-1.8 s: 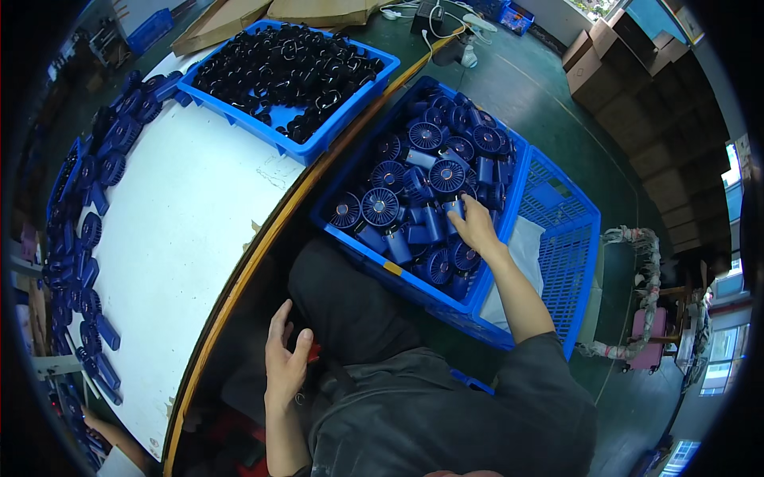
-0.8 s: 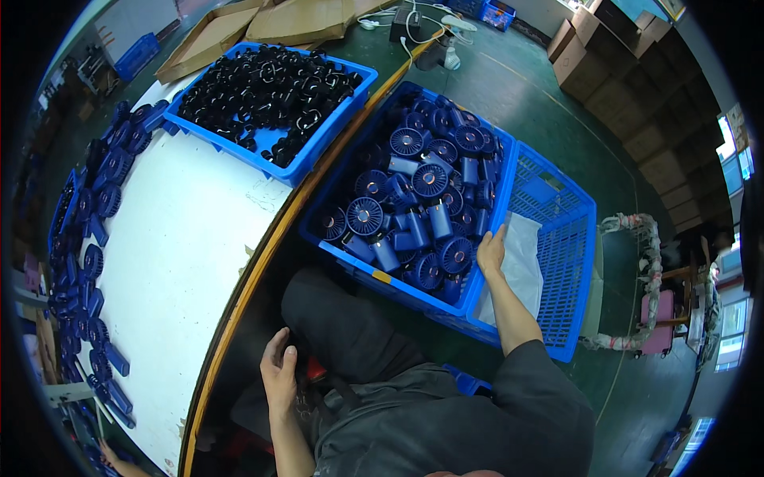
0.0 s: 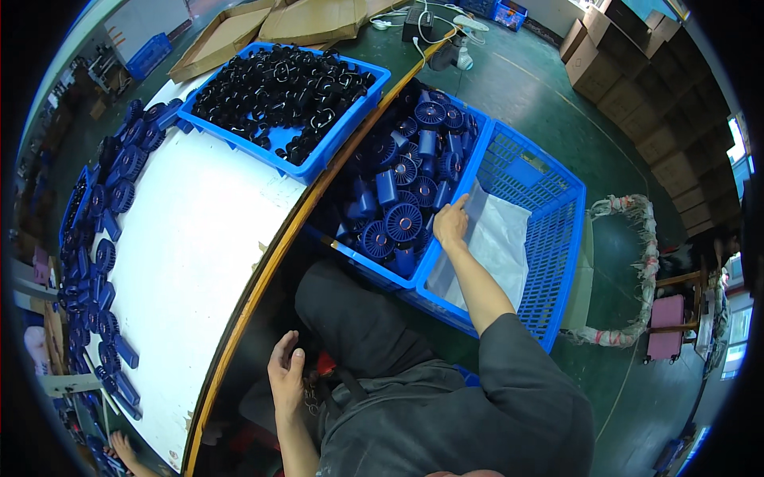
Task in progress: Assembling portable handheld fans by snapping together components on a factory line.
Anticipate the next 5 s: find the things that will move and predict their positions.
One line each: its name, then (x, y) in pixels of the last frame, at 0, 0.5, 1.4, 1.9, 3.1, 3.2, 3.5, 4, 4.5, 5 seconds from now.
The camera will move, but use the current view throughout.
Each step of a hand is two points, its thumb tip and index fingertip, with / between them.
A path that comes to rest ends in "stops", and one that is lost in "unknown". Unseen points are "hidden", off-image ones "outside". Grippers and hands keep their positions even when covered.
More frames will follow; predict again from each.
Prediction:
blue crate full of fans: (400, 185) (418, 200) (415, 228) stops
blue crate with white liner: (506, 235) (512, 247) (505, 250) (483, 294) stops
navy handheld fan: hidden hidden hidden (139, 402) (288, 428) (288, 428) (274, 453) (261, 428) (270, 434) (282, 424)
left hand: (300, 349)/(291, 333) (337, 395)/(324, 378) (317, 432)/(301, 416) (175, 433)/(156, 434) (300, 455)/(307, 402) (317, 452)/(311, 404) (340, 458)/(329, 448) (312, 413)/(294, 403) (323, 428)/(313, 417) (294, 429)/(303, 403)
right hand: (448, 206)/(470, 196) (444, 206)/(466, 196) (433, 205)/(456, 196) (456, 245)/(461, 231) (335, 426)/(323, 401) (337, 399)/(327, 377) (332, 140)/(329, 136) (293, 191)/(284, 193) (311, 428)/(294, 422) (328, 438)/(288, 426)

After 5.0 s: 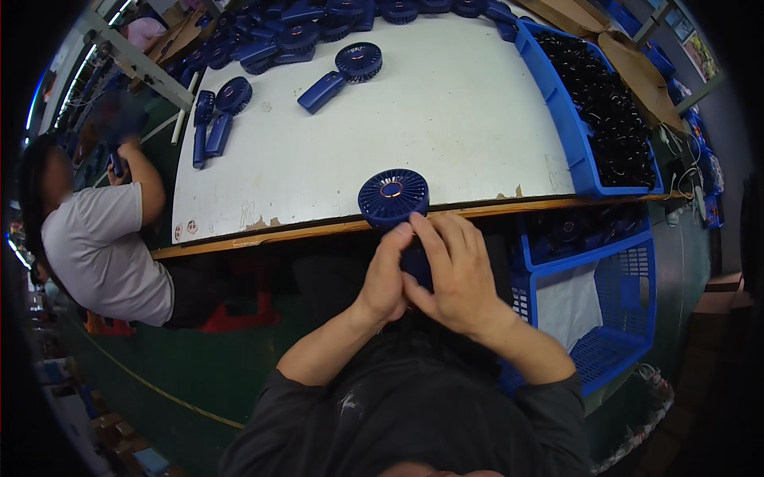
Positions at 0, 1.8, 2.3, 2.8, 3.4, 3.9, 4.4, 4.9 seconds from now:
navy handheld fan: (343, 74) (428, 212) (354, 187) (370, 190) (406, 220) (425, 227) (571, 300) hidden
left hand: (408, 230)/(436, 225) (399, 179)/(454, 193) (417, 247)/(419, 218) (436, 237)/(437, 214) (456, 264)/(456, 241) (429, 234)/(461, 235) (314, 120)/(283, 91) (244, 121)/(219, 115)
right hand: (412, 272)/(421, 218) (427, 272)/(444, 246) (585, 139)/(580, 129) (596, 110)/(590, 107) (473, 266)/(475, 242) (439, 279)/(451, 227) (547, 313)/(550, 309) (519, 338)/(524, 336)

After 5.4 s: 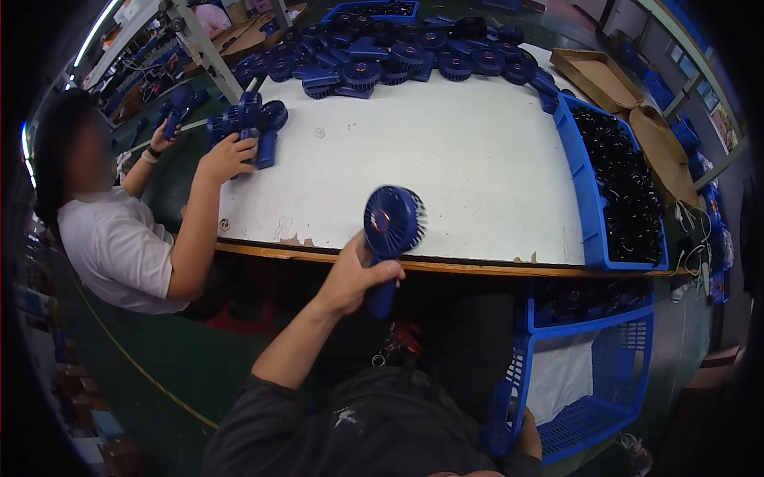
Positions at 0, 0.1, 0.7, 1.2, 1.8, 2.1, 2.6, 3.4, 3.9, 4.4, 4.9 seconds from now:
navy handheld fan: (389, 241) (403, 257) (457, 310) (449, 259) (422, 258) (424, 265) (417, 258) (437, 283) (518, 311) (531, 393) hidden
navy handheld fan: hidden hidden (350, 111) (350, 111) (350, 111) (350, 111) (350, 111) (350, 111) (350, 111) (348, 110) (448, 220)
left hand: (399, 266)/(395, 236) (399, 277)/(403, 247) (457, 275)/(481, 285) (453, 326)/(468, 295) (446, 306)/(459, 282) (448, 305)/(463, 283) (456, 300)/(459, 276) (432, 292)/(464, 309) (491, 329)/(490, 252) (339, 125)/(328, 97) (454, 268)/(432, 233)
right hand: (515, 397)/(518, 396) (519, 399)/(522, 398) (424, 354)/(444, 327) (614, 211)/(613, 205) (615, 202)/(615, 197) (623, 188)/(624, 176) (473, 300)/(469, 277) (450, 305)/(450, 274) (482, 344)/(497, 314) (522, 401)/(524, 403) (502, 347)/(513, 325)

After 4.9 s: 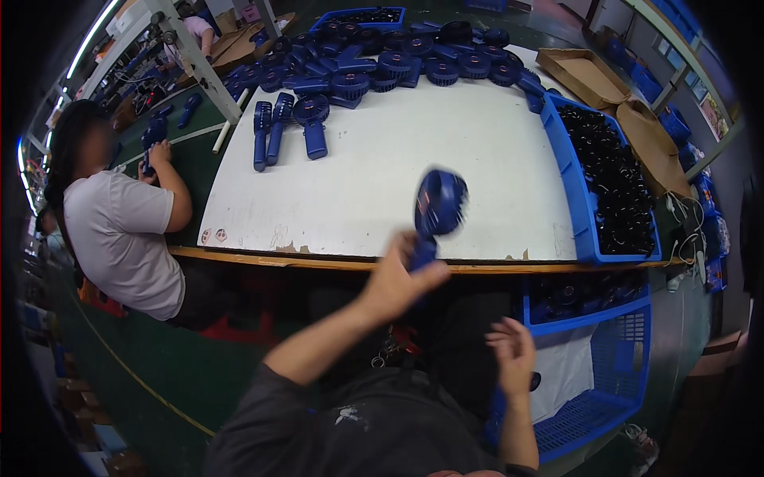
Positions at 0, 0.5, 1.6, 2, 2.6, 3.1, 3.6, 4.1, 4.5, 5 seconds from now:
navy handheld fan: (434, 221) (439, 273) (403, 253) (421, 272) (464, 277) (541, 379) hidden hidden hidden hidden
navy handheld fan: (313, 122) (313, 122) (313, 122) (313, 122) (313, 122) (307, 122) (400, 234) (468, 267) (457, 255) (438, 235)
left hand: (442, 267)/(420, 235) (416, 252)/(468, 268) (442, 282)/(442, 263) (444, 313)/(449, 299) (478, 317)/(469, 264) (322, 134)/(290, 118) (411, 261)/(410, 231) (440, 285)/(478, 274) (438, 321)/(452, 290) (455, 285)/(457, 266)
right hand: (496, 343)/(506, 321) (426, 323)/(442, 303) (457, 288)/(458, 258) (444, 288)/(444, 266) (440, 321)/(459, 281) (529, 392)/(534, 392) (515, 342)/(522, 325) (447, 318)/(455, 304) (583, 197)/(580, 185) (475, 282)/(478, 250)

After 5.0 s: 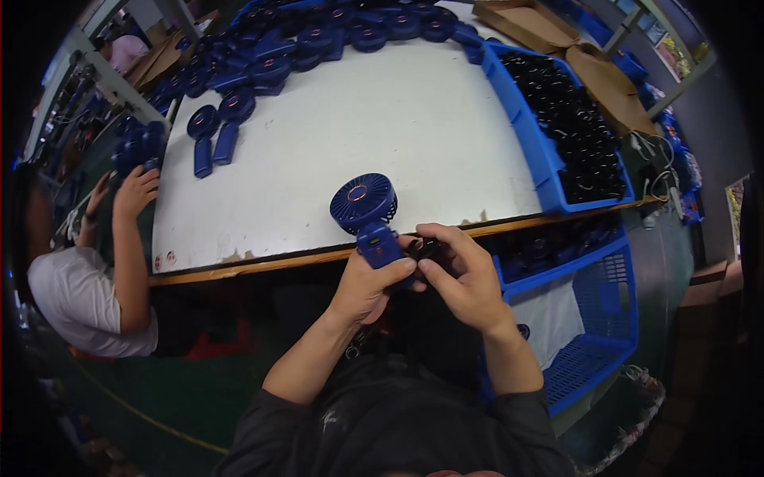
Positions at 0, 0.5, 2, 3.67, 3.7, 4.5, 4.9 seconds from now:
navy handheld fan: (370, 222) (379, 249) (521, 333) hidden hidden hidden hidden
navy handheld fan: (233, 122) (233, 122) (280, 157) (347, 216) (338, 215) (132, 199) (143, 196)
left hand: (410, 265)/(409, 243) (414, 293)/(414, 272) (306, 187)/(291, 168) (378, 270)/(368, 240) (371, 270)/(361, 239) (133, 215)/(131, 202) (136, 201)/(136, 191)
right hand: (431, 259)/(427, 223) (411, 272)/(407, 247) (518, 333)/(519, 331) (536, 142)/(536, 136) (528, 146)/(527, 140) (462, 276)/(457, 272) (462, 284)/(458, 279)

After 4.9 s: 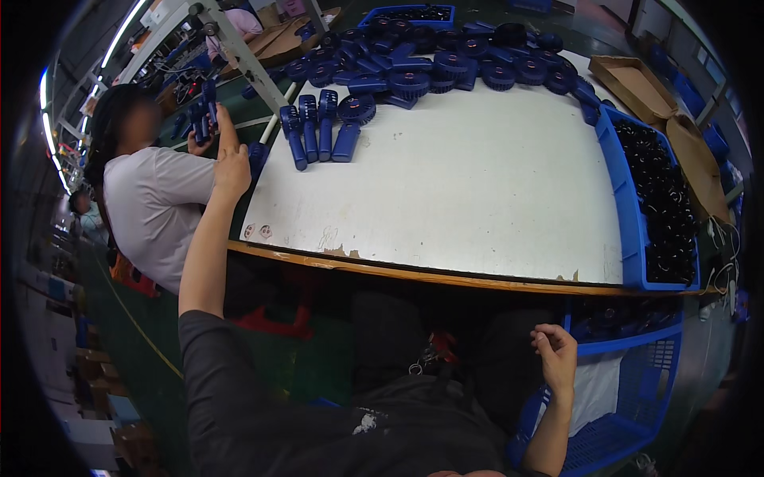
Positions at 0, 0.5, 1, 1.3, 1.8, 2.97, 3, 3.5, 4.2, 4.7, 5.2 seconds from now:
navy handheld fan: (292, 135) (297, 126) (378, 143) (458, 208) (508, 288) (486, 267) (485, 267) (478, 274) (511, 296) (602, 378) hidden
navy handheld fan: (308, 125) (308, 125) (394, 133) (420, 144) (420, 144) (420, 144) (420, 144) (420, 144) (420, 144) (397, 133) (445, 219)
navy handheld fan: (326, 122) (326, 122) (415, 127) (454, 132) stops
navy handheld fan: (352, 123) (352, 123) (444, 140) (491, 150) stops
left hand: (238, 165)/(240, 156) (311, 128)/(282, 134) (376, 157)/(352, 134) (453, 235)/(419, 188) (466, 258)/(512, 276) (499, 309)/(504, 288) (502, 307)/(506, 285) (510, 314)/(510, 294) (498, 295)/(523, 297) (419, 146)/(386, 119) (464, 245)/(448, 223)
right hand: (537, 333)/(535, 327) (518, 339)/(516, 331) (509, 335)/(509, 325) (479, 329)/(487, 301) (471, 332)/(484, 306) (658, 219)/(657, 207) (639, 233)/(636, 218) (518, 323)/(525, 314) (492, 336)/(516, 294) (578, 389)/(586, 387) (560, 367)/(567, 357)

